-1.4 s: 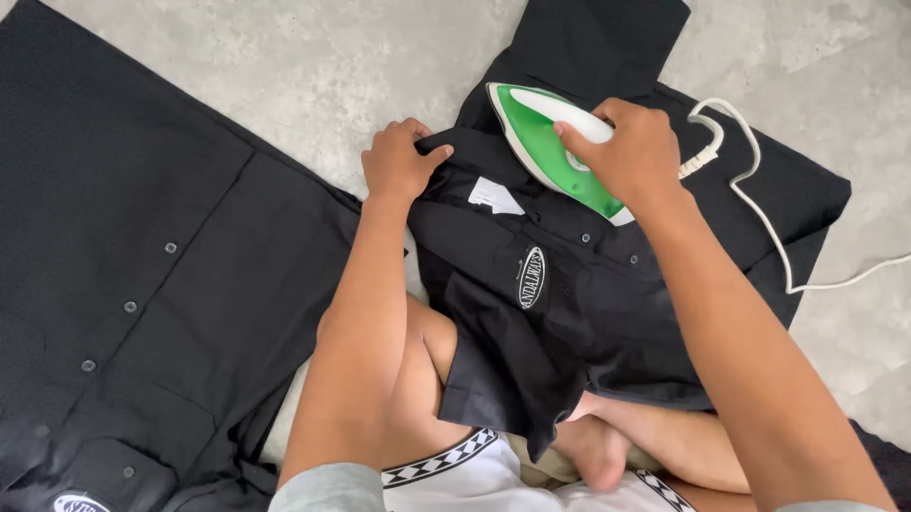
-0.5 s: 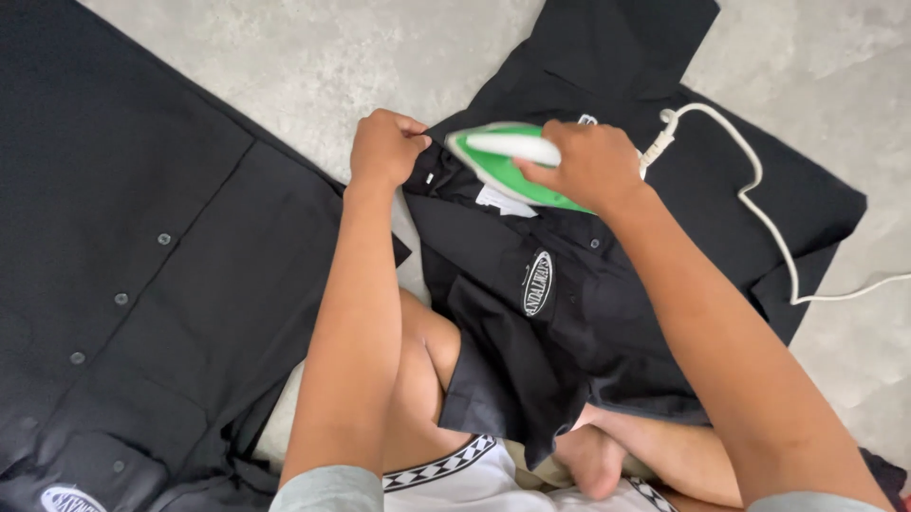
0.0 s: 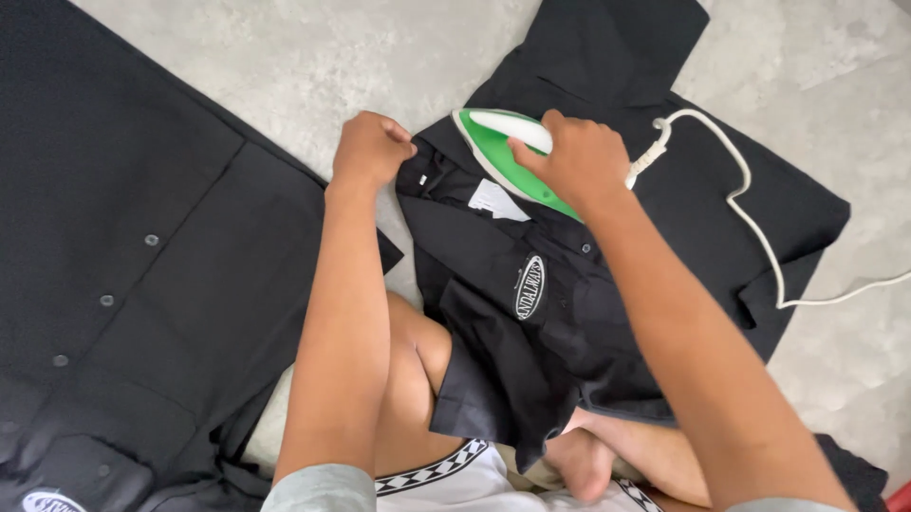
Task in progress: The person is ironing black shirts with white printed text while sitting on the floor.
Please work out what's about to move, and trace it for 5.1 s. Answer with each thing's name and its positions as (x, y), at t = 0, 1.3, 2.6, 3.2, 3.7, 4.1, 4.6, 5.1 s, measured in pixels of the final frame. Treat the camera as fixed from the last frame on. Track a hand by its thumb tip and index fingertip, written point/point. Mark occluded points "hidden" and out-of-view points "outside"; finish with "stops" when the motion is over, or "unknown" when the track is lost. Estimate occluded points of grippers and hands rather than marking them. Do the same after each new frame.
green and white iron: (530, 158) (483, 216) (521, 173) (556, 160) (567, 143) (671, 179) (805, 262) (818, 267)
left hand: (409, 147)/(409, 140) (402, 161)/(404, 162) (405, 120)/(406, 129) (483, 165)/(488, 132) (503, 179)/(495, 142) (551, 188)/(553, 142) (631, 230)/(638, 184) (683, 283)/(696, 243)
right hand: (513, 148)/(555, 142) (469, 219)/(503, 199) (499, 156)/(537, 147) (543, 132)/(579, 135) (552, 113)/(584, 119) (668, 149)/(690, 161) (824, 232)/(828, 249) (834, 248)/(836, 254)

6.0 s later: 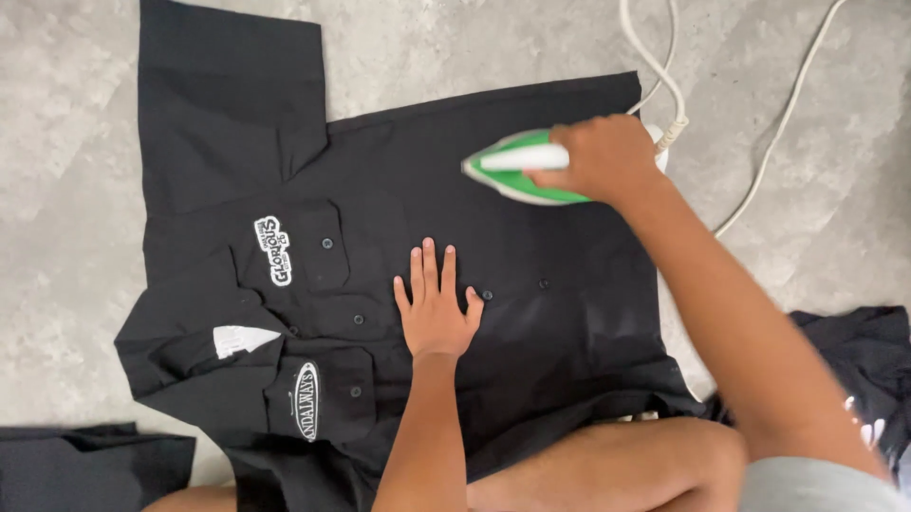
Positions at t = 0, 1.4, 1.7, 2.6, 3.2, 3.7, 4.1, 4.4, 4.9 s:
green and white iron: (551, 166) (554, 149) (571, 172) (545, 155) (543, 187) (687, 206) (759, 246) (724, 237) (712, 231)
left hand: (470, 291)/(450, 248) (464, 294)/(444, 248) (464, 294)/(445, 249) (467, 293)/(448, 250) (469, 292)/(449, 246) (470, 296)/(451, 252) (485, 294)/(472, 255) (645, 321)/(645, 275) (651, 336)/(648, 284)
right hand: (531, 178)/(561, 149) (530, 140)/(568, 126) (547, 175)/(587, 158) (520, 158)/(560, 138) (525, 202)/(554, 179) (740, 218)/(729, 245) (854, 274)/(786, 288) (808, 261)/(750, 275) (778, 259)/(747, 257)

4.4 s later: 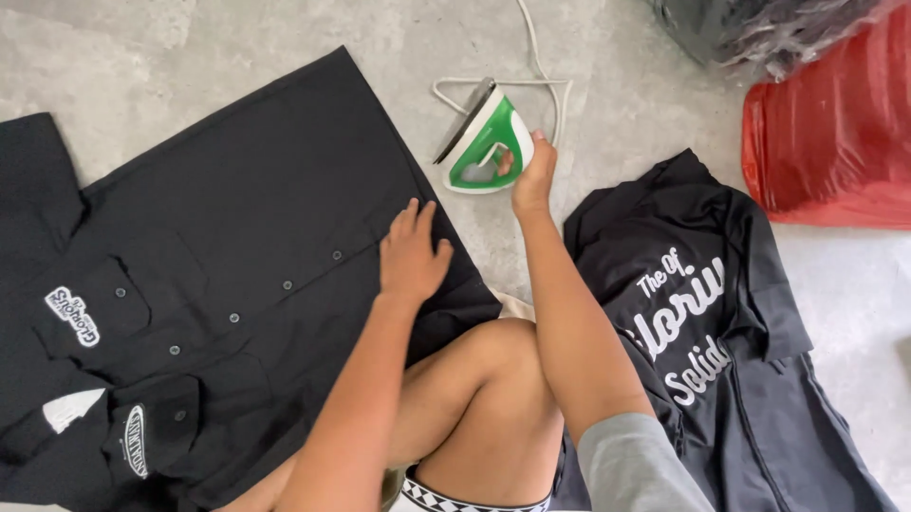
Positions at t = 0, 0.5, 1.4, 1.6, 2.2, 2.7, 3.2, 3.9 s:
black button-up shirt with white patches: (216, 307) (216, 307) (244, 309) (229, 321) (183, 369) (182, 453) (249, 383) (245, 377)
left hand: (444, 244)/(430, 205) (457, 256)/(441, 212) (99, 461)/(88, 477) (64, 477)/(78, 484) outside outside (247, 444)/(242, 412) (437, 289)/(427, 249)
right hand: (537, 130)/(506, 164) (534, 141)/(510, 152) (303, 452)/(298, 420) (326, 440)/(321, 418) (277, 463)/(292, 450) (332, 511)/(350, 484) (416, 305)/(438, 267) (516, 203)/(530, 192)

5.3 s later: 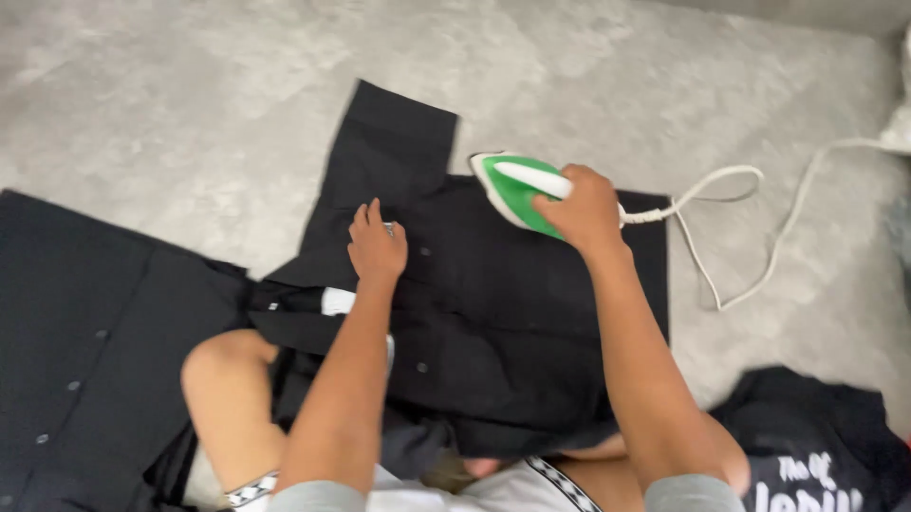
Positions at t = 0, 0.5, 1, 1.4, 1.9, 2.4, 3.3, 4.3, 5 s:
green and white iron: (537, 195) (386, 168) (378, 148) (373, 150) (370, 149) (394, 130) (401, 119) (411, 129) (393, 107)
left hand: (393, 225)/(374, 203) (374, 237)/(364, 209) stops
right hand: (537, 197)/(556, 188) (367, 183)/(385, 167) (364, 162)/(383, 147) (354, 168)/(376, 153) (348, 163)/(369, 148) (375, 140)/(401, 129) (377, 151)/(405, 140) (387, 152)/(415, 140) (369, 115)/(400, 102)

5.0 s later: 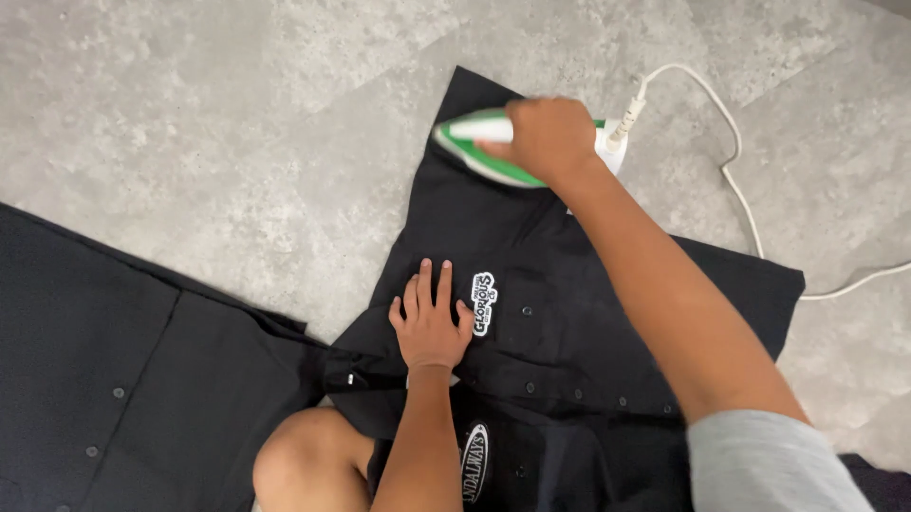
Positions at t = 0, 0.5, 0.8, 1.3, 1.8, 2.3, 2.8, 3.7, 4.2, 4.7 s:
green and white iron: (521, 146) (523, 125) (489, 189) (499, 183) (509, 166) (504, 151) (509, 159) (507, 160) (851, 380) (890, 424)
left hand: (458, 302)/(447, 263) (459, 306)/(446, 267) (457, 300)/(445, 262) (456, 301)/(444, 262) (456, 302)/(444, 262) (458, 303)/(445, 263) (460, 305)/(446, 265) (455, 302)/(443, 262) (455, 301)/(441, 264) (844, 470)/(851, 456)
right hand: (480, 146)/(520, 127) (490, 87)/(535, 97) (455, 189)/(490, 176) (461, 213)/(493, 180) (469, 174)/(509, 152) (460, 134)/(507, 141) (462, 150)/(506, 149) (476, 158)/(502, 141) (875, 397)/(891, 410) outside

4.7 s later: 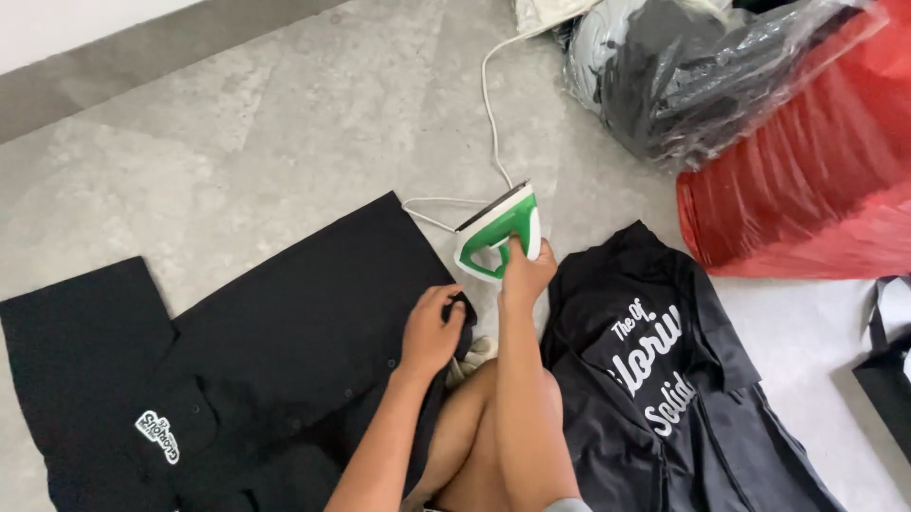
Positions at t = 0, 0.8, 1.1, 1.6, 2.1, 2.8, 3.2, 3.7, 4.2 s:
green and white iron: (500, 235) (487, 221) (493, 227) (486, 219) (488, 231) (458, 263) (458, 263) (458, 263) hidden
black button-up shirt with white patches: (263, 412) (263, 412) (263, 412) (263, 412) (263, 412) (296, 414) (291, 421) outside outside
left hand: (458, 303)/(464, 287) (493, 285)/(502, 249) (485, 297)/(488, 264) (488, 301)/(493, 281) (298, 358)/(307, 339) outside outside outside outside
right hand: (511, 239)/(517, 247) (500, 230)/(505, 234) (507, 229)/(510, 236) (493, 226)/(500, 231) (461, 273)/(506, 234) outside outside outside outside

